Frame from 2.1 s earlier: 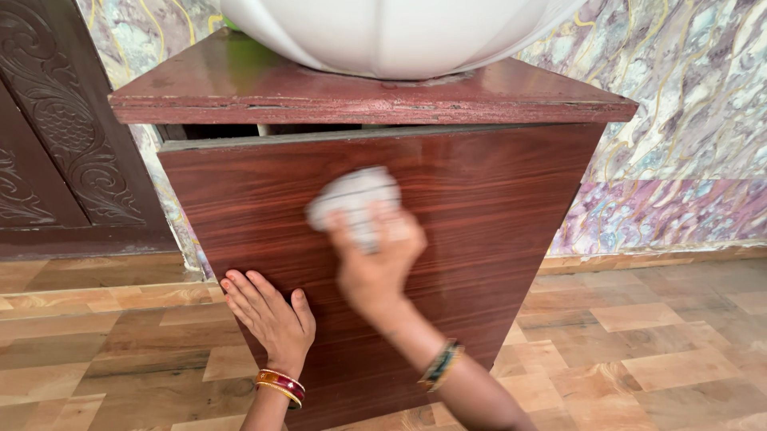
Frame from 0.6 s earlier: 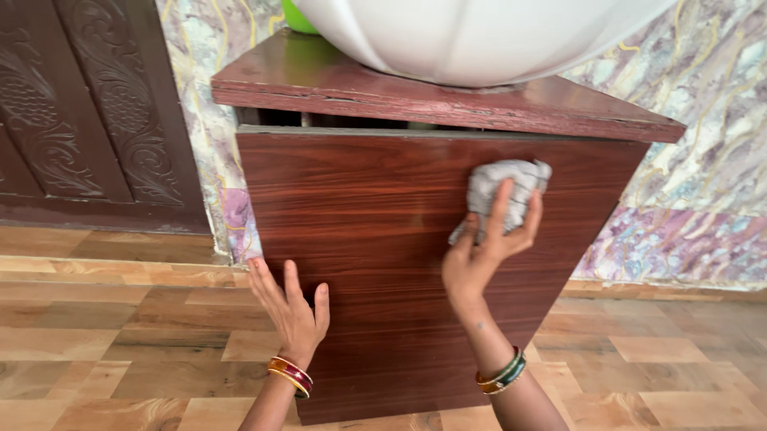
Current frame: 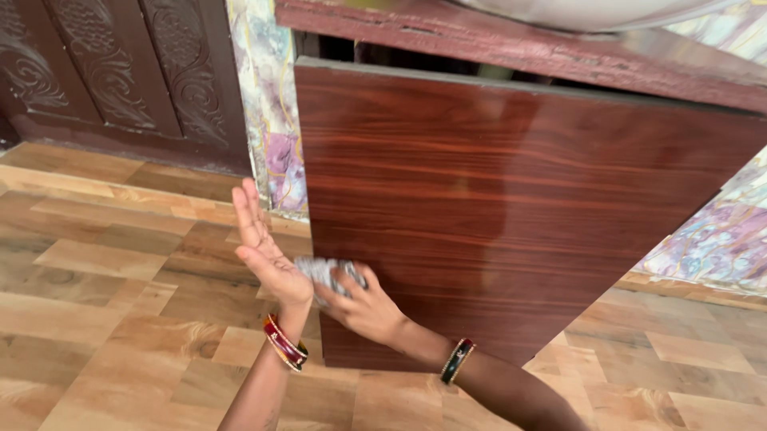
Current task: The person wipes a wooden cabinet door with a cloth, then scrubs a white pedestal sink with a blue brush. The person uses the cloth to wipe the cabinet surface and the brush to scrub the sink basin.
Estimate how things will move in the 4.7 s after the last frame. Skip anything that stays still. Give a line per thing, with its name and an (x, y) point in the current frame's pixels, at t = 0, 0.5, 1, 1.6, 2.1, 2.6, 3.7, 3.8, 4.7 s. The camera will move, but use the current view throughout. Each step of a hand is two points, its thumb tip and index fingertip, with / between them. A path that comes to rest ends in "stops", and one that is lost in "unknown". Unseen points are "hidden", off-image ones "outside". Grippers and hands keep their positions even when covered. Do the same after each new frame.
grey-white striped cloth: (326, 277) (378, 162) (342, 324) (575, 228) (431, 338) (546, 245) (446, 215) (458, 173) (367, 299)
left hand: (243, 251)/(242, 191) (283, 247)/(306, 207) (297, 239)/(310, 196) (361, 264)/(328, 240) (361, 263)/(325, 241) (360, 261)/(324, 237) (363, 255)/(336, 225) (353, 257)/(336, 227) (356, 317)/(368, 293)
right hand: (335, 312)/(317, 299) (385, 195)/(355, 184) (361, 348)/(346, 341) (550, 253)/(547, 237) (438, 363)/(432, 358) (526, 270)/(540, 249) (431, 237)/(413, 230) (434, 204)/(420, 188) (371, 326)/(359, 320)

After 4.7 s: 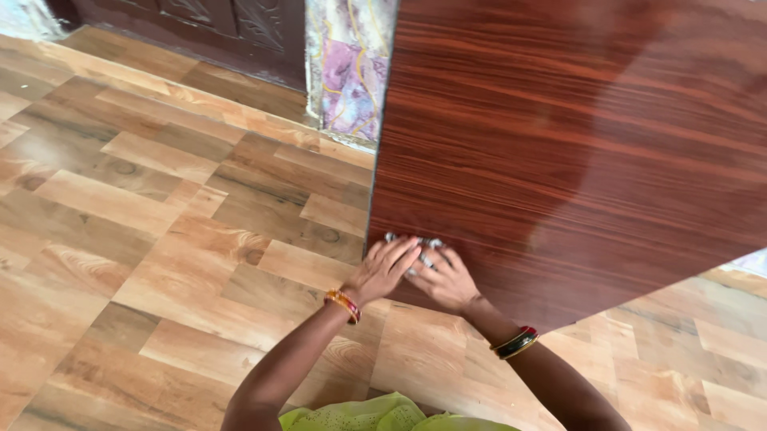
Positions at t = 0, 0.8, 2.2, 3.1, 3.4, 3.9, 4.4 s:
grey-white striped cloth: (417, 251) (453, 245) outside (727, 0) outside outside outside
left hand: (402, 266)/(419, 246) (443, 261)/(455, 244) outside (512, 15)/outside outside (549, 59)/outside (565, 8)/outside
right hand: (417, 279)/(406, 270) (465, 270)/(447, 264) outside (750, 47)/(714, 6) outside outside outside

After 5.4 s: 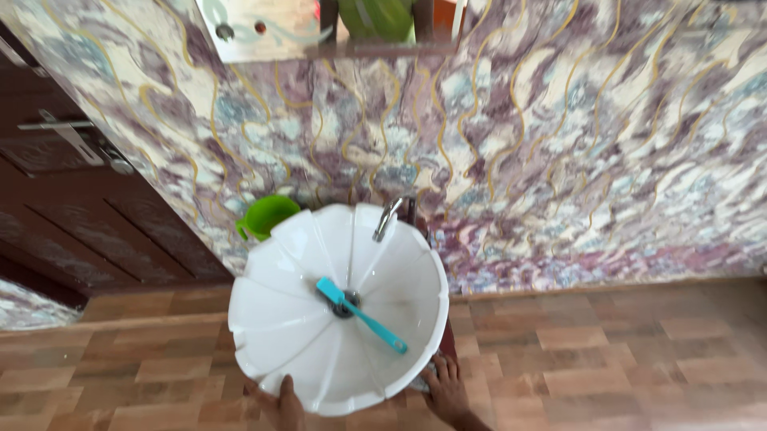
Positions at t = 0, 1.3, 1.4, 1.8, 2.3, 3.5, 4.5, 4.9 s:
grey-white striped cloth: (424, 376) (420, 237) (420, 239) (418, 242) (427, 233) stops
blue scrub brush: (360, 315) (360, 315) (360, 315) (360, 315) (360, 315) (325, 298) (227, 216) (209, 205)
left hand: (288, 375)/(243, 368) (283, 388)/(254, 365) (282, 390)/(255, 366) (287, 388)/(265, 362) (308, 372)/(295, 344) (262, 240)/(258, 251) (251, 262)/(241, 247) (247, 262)/(236, 249)
right hand: (420, 392)/(417, 361) (429, 221)/(426, 226) (426, 222)/(420, 230) (421, 231)/(422, 226) (443, 250)/(442, 245) (368, 341)/(358, 306) (266, 219)/(267, 218) (262, 214)/(260, 210)

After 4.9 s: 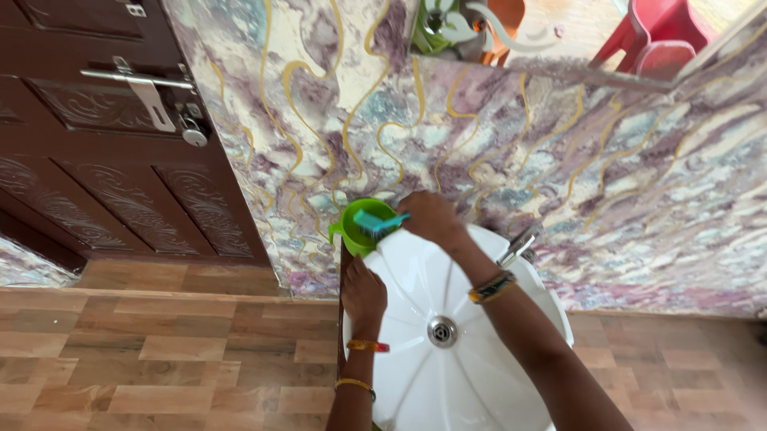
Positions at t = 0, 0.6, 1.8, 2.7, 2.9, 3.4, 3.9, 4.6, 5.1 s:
blue scrub brush: (395, 221) (437, 331) (498, 288) (468, 301) (445, 289) (446, 380) (424, 304) (407, 307) (405, 285)
left hand: (369, 269)/(355, 252) (358, 300)/(344, 287) (364, 302)/(356, 291) (357, 301)/(349, 288) (357, 302)/(348, 289) (355, 305)/(351, 291) (357, 310)/(349, 296) (353, 306)/(349, 293) (353, 304)/(350, 292)
right hand: (408, 224)/(404, 218) (461, 363)/(460, 343) (511, 334)/(504, 301) (461, 331)/(473, 306) (443, 313)/(455, 294) (453, 396)/(451, 388) (428, 320)/(426, 291) (418, 319)/(409, 295) (417, 302)/(407, 279)

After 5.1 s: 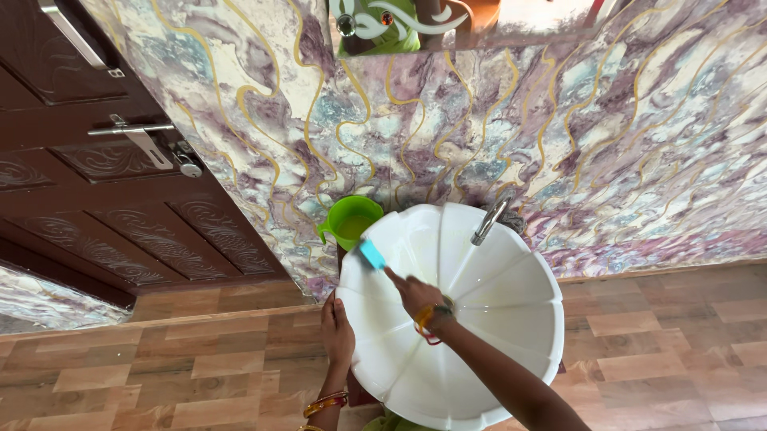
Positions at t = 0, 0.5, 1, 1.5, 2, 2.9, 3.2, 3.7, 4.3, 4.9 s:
blue scrub brush: (391, 275) (422, 230) (439, 236) (439, 230) (383, 287) (391, 284) (394, 298) (391, 309) (396, 309) (393, 354)
left hand: (338, 301)/(337, 291) (337, 303)/(337, 292) (339, 303)/(336, 293) (341, 302)/(333, 292) (342, 302)/(334, 292) (337, 303)/(335, 293) (329, 304)/(335, 293) (322, 307)/(334, 293) (327, 305)/(336, 293) (320, 309)/(334, 294)
right hand: (402, 289)/(390, 270) (425, 246)/(419, 226) (439, 252)/(440, 229) (438, 244)/(441, 222) (392, 296)/(392, 269) (397, 294)/(386, 271) (401, 309)/(388, 288) (403, 314)/(385, 299) (409, 315)/(397, 295) (405, 362)/(389, 344)

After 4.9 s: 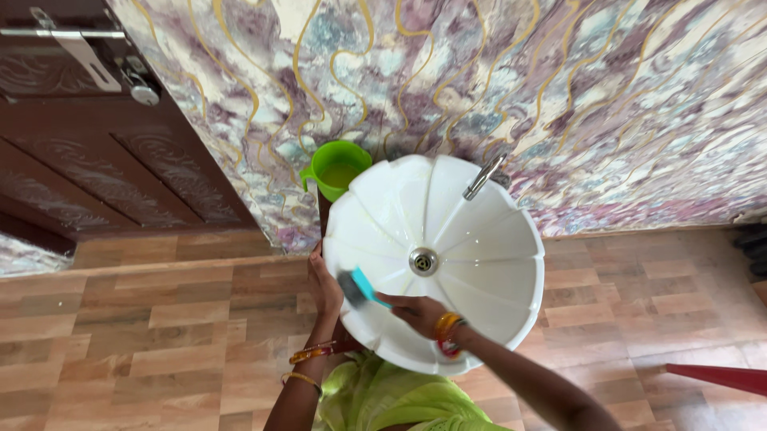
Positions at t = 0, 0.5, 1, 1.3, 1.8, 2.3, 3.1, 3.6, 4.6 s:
blue scrub brush: (385, 302) (407, 303) (424, 327) (450, 297) (519, 273) (514, 276) (414, 322) (439, 312) (536, 251)
left hand: (312, 255)/(323, 240) (310, 259)/(324, 243) (312, 257)/(324, 243) (314, 257)/(324, 243) (319, 254)/(325, 241) (318, 253)/(323, 241) (350, 315)/(333, 297) (354, 321)/(329, 312) (481, 331)/(446, 309)
right hand: (396, 309)/(381, 291) (423, 309)/(405, 293) (440, 330)/(420, 318) (461, 302)/(441, 290) (509, 283)/(489, 276) (501, 288)/(482, 283) (430, 325)/(408, 314) (452, 313)/(428, 307) (524, 263)/(507, 264)

